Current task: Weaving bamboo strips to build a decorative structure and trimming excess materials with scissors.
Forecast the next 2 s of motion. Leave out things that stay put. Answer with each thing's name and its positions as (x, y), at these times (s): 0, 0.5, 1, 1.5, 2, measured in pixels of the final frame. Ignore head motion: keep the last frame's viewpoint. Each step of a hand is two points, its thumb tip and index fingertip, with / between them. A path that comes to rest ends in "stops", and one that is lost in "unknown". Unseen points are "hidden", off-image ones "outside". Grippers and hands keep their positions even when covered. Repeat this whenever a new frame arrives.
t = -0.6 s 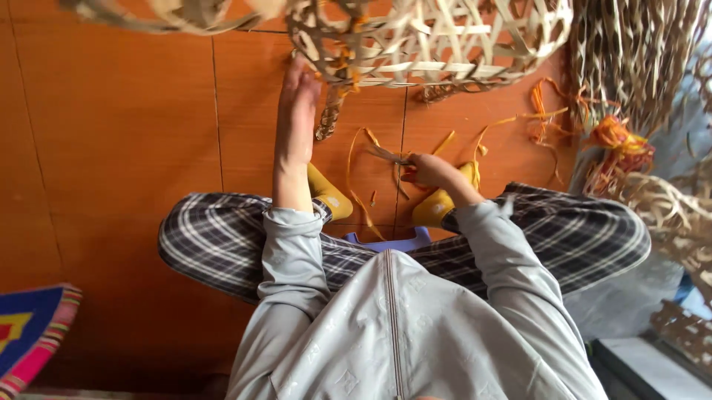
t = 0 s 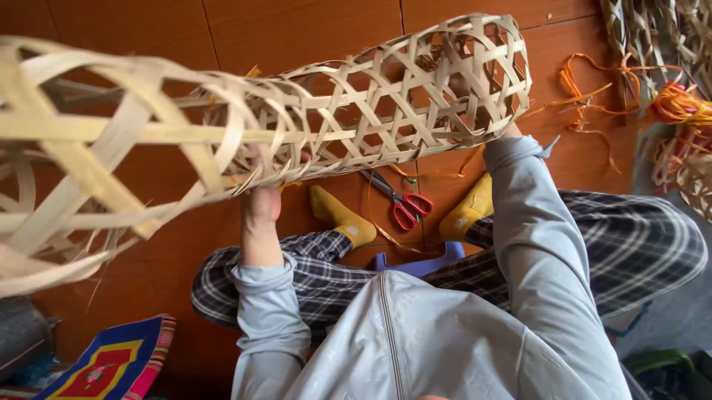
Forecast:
woven bamboo structure: (300, 128) (311, 141) (313, 99) (357, 101) (361, 103)
left hand: (263, 160)/(261, 145) (274, 169)/(268, 147) (260, 148)/(263, 127) (264, 136)/(289, 119) (265, 141)/(286, 111)
right hand: (451, 82)/(458, 46) (441, 49)/(446, 17) (456, 99)/(458, 73) (446, 103)/(464, 87) (450, 104)/(486, 70)

